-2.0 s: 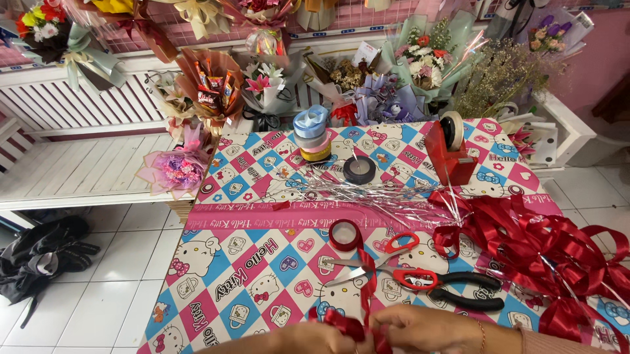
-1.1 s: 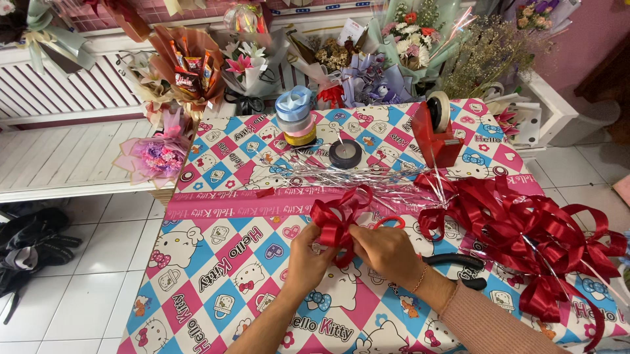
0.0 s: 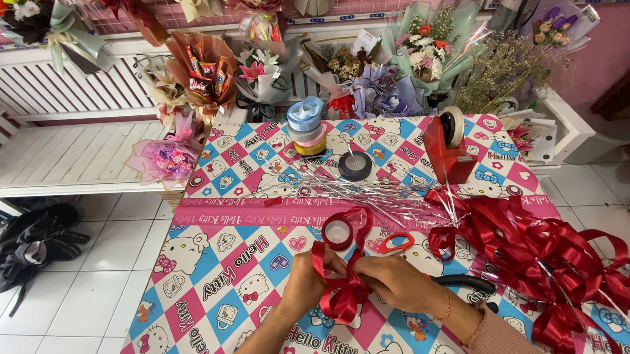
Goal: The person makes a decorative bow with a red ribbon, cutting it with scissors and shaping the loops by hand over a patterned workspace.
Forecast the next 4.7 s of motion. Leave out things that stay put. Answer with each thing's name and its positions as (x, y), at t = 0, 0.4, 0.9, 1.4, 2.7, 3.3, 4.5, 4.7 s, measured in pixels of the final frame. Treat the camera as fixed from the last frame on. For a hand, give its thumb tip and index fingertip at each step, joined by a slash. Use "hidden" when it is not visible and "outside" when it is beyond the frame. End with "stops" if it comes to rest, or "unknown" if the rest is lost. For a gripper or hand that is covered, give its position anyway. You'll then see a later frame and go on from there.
red satin ribbon bow: (345, 285) (352, 240) (317, 230) (264, 226) (378, 213) (380, 242) (356, 205) (317, 186)
red-handled scissors: (384, 252) (384, 252) (384, 252) (366, 277) (379, 285) stops
left hand: (347, 275)/(344, 275) (342, 252)/(341, 251) (324, 237)/(323, 227) (253, 219)/(265, 215) (344, 274)/(377, 266) (355, 288)/(369, 266) (337, 235)/(359, 241) (287, 200)/(304, 193)
right hand: (366, 279)/(361, 282) (365, 252)/(364, 253) (373, 247)/(358, 223) (361, 275)/(364, 265) (409, 193)/(390, 198) (413, 175)/(400, 213) (403, 161)/(381, 174) (393, 208)/(390, 211)

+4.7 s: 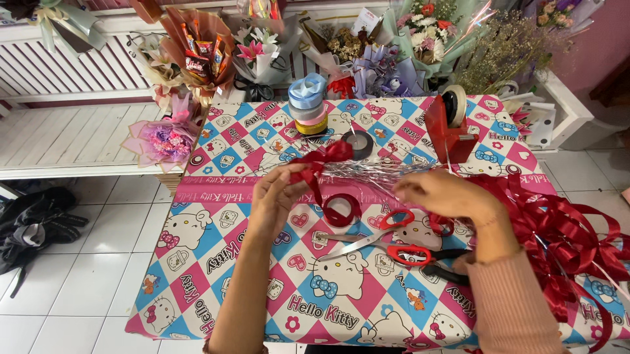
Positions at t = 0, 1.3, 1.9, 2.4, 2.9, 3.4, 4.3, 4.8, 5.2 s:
red satin ribbon bow: (320, 162) (301, 223) (311, 211) (236, 169) (335, 255) (515, 218) stops
red satin ribbon bow: hidden hidden hidden hidden hidden hidden (342, 209) (438, 191) (401, 222)
red ribbon spool: (341, 209) (341, 209) (341, 209) (341, 209) (341, 209) (335, 211) (326, 214) (326, 203) (313, 200)
red-handled scissors: (377, 240) (385, 243) (368, 245) (365, 263) stops
left hand: (290, 176)/(306, 169) (329, 224)/(337, 200) (344, 241)/(354, 212) (244, 183)/(250, 150) (327, 292)/(338, 313) (325, 206)/(315, 193) (325, 197)/(332, 198) (328, 214)/(339, 190) (326, 212)/(316, 177)
right hand: (395, 185)/(391, 188) (409, 263)/(398, 259) (385, 271)/(365, 258) (388, 278)/(367, 253) (364, 266)/(351, 220) (552, 225)/(559, 173) (354, 217)/(350, 228) (483, 186)/(477, 177) (423, 220)/(413, 217)

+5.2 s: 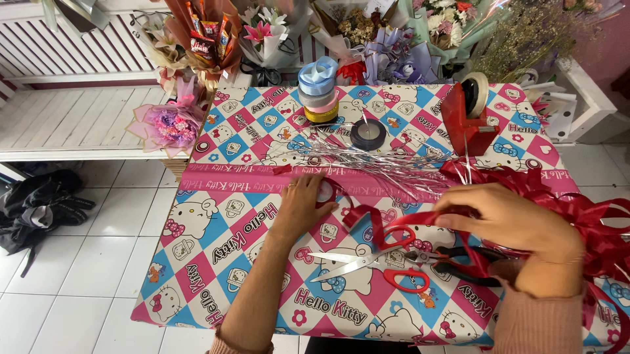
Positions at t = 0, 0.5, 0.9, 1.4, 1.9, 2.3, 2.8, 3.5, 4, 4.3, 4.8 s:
red satin ribbon bow: (418, 218) (376, 204) (415, 178) (446, 171) (387, 180) (376, 193) (439, 153) (353, 186) (347, 188) (327, 178) (285, 165)
red ribbon spool: (324, 192) (346, 200) (292, 171) (298, 191) (293, 205) stops
left hand: (337, 205)/(328, 168) (352, 206)/(362, 185) (310, 182)/(291, 144) (341, 221)/(328, 166) (290, 173)/(298, 147) (365, 213)/(357, 174) (351, 195)/(360, 186) (357, 199)/(359, 186) (360, 197)/(355, 186) (347, 186)/(329, 164) (304, 165)/(277, 147)
right hand: (443, 217)/(432, 214) (372, 191)/(362, 191) (442, 188)/(418, 186) (479, 177)/(462, 180) (432, 187)/(424, 204) (398, 204)/(381, 215) (512, 146)/(503, 137) (368, 198)/(363, 205) (365, 198)/(367, 207) (367, 195)/(370, 182) (346, 226)/(338, 211)

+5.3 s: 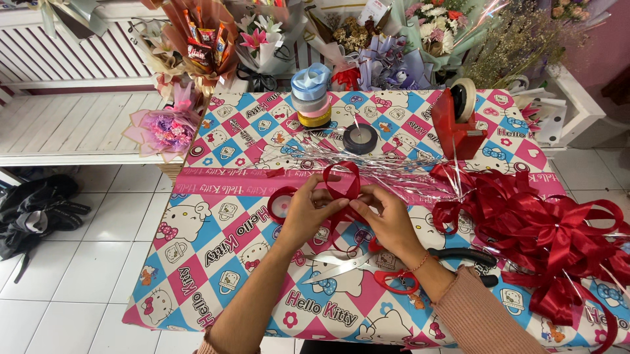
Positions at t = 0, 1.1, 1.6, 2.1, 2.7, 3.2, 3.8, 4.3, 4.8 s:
red satin ribbon bow: (343, 192) (337, 211) (340, 219) (358, 194) (356, 197) (354, 191) (320, 176) (253, 167) (260, 174)
left hand: (347, 204)/(337, 177) (337, 221)/(336, 176) (336, 227)/(340, 173) (354, 205)/(320, 154) (358, 210)/(320, 151) (350, 199)/(310, 157) (328, 182)/(320, 172) (250, 171)/(246, 163) (252, 175)/(252, 170)
right hand: (352, 202)/(351, 192) (344, 219)/(354, 208) (336, 226)/(339, 214) (360, 194)/(365, 188) (358, 198)/(367, 194) (357, 198)/(360, 192) (349, 209)/(348, 196) (371, 214)/(366, 208) (358, 230)/(355, 230)

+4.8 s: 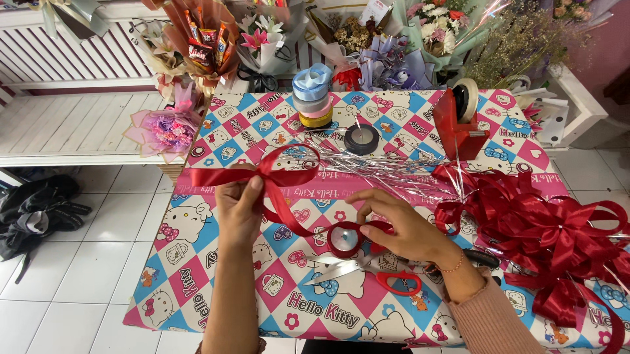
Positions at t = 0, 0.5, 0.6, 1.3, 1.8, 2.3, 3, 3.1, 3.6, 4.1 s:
red satin ribbon bow: (262, 175) (282, 169) (238, 166) (357, 207) (360, 208) (367, 239) (337, 200) (321, 195) (342, 193) (346, 195)
left hand: (254, 176)/(254, 171) (290, 179)/(285, 171) (244, 171)/(242, 167) (352, 212)/(358, 202) (352, 212)/(352, 201) (364, 239)/(366, 230) (315, 193)/(326, 196) (307, 185)/(311, 186) (329, 194)/(322, 192) (350, 207)/(341, 200)
right hand: (361, 231)/(358, 231) (351, 232)/(345, 234) (357, 230)/(350, 233) (363, 210)/(362, 208) (371, 203)/(370, 199) (377, 205)/(374, 190) (361, 213)/(342, 206) (366, 216)/(347, 218) (355, 213)/(349, 209) (357, 205)/(358, 201)

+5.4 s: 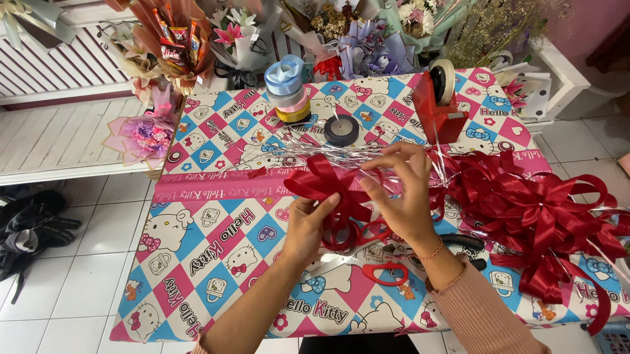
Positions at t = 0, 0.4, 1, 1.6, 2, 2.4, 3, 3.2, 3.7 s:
red satin ribbon bow: (333, 190) (354, 203) (351, 197) (313, 180) (327, 186) (325, 183) (312, 174) stops
left hand: (335, 195)/(334, 185) (362, 212)/(359, 198) (361, 208)/(359, 195) (311, 186)/(308, 174) (331, 196)/(328, 178) (325, 188)/(319, 175) (317, 183)/(311, 175) (318, 184)/(313, 173) (311, 184)/(307, 173)
right hand: (366, 176)/(373, 165) (367, 184)/(354, 179) (352, 184)/(357, 150) (357, 197)/(357, 201) (346, 202)/(341, 177) (337, 201)/(338, 185) (319, 216)/(320, 187) (323, 209)/(322, 178) (339, 187)/(342, 177)

